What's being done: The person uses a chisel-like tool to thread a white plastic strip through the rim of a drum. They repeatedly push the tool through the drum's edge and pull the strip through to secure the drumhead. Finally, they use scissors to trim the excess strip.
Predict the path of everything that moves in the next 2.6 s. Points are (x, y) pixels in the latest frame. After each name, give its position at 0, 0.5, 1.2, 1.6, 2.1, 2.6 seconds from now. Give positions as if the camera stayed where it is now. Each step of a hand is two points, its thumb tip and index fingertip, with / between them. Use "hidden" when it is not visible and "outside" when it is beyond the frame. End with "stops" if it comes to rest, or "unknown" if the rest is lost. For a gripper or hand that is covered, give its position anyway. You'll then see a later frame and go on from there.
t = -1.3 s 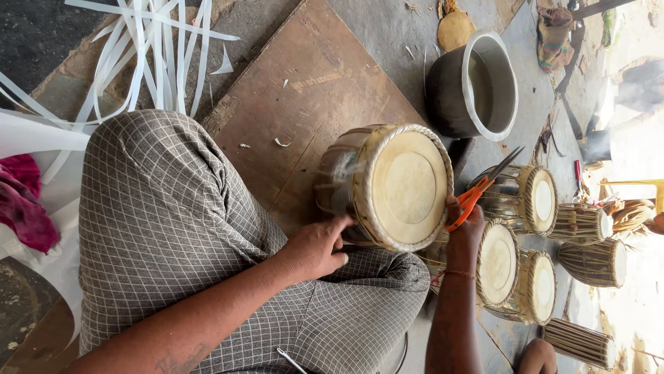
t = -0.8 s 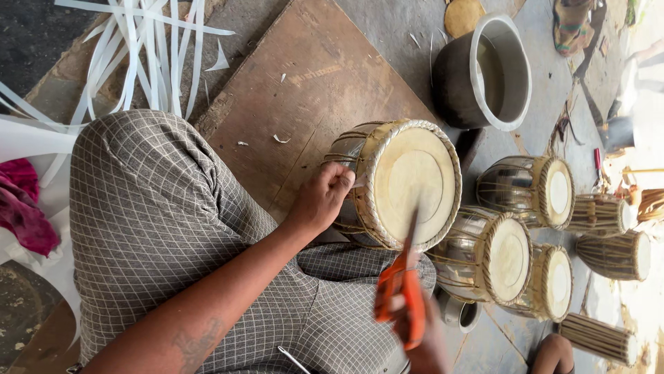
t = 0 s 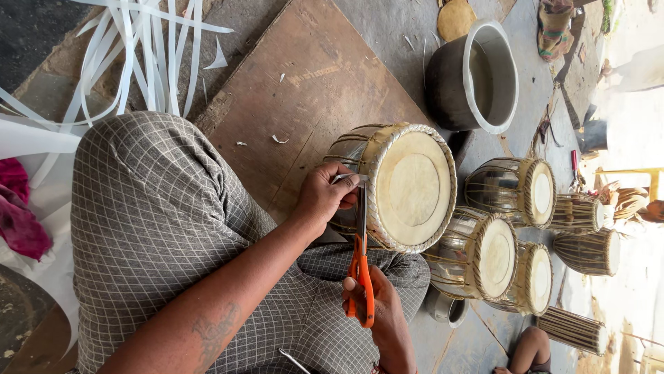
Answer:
orange-handled scissors: (361, 255) (367, 256) (359, 253) (366, 250) (358, 269) (354, 260)
short white plastic strip end: (350, 179) (349, 181) (350, 183) (351, 184) (323, 175) (296, 168)
left hand: (355, 177)/(356, 183) (357, 179)/(356, 184) (357, 181)/(356, 186) (358, 183)/(355, 189) (334, 184)/(316, 153) (357, 187)/(353, 186)
right hand: (346, 276)/(347, 275) (352, 275)/(351, 275) (350, 270)/(344, 270) (354, 266)/(350, 268) (341, 284)/(344, 288) (335, 271)/(342, 273)

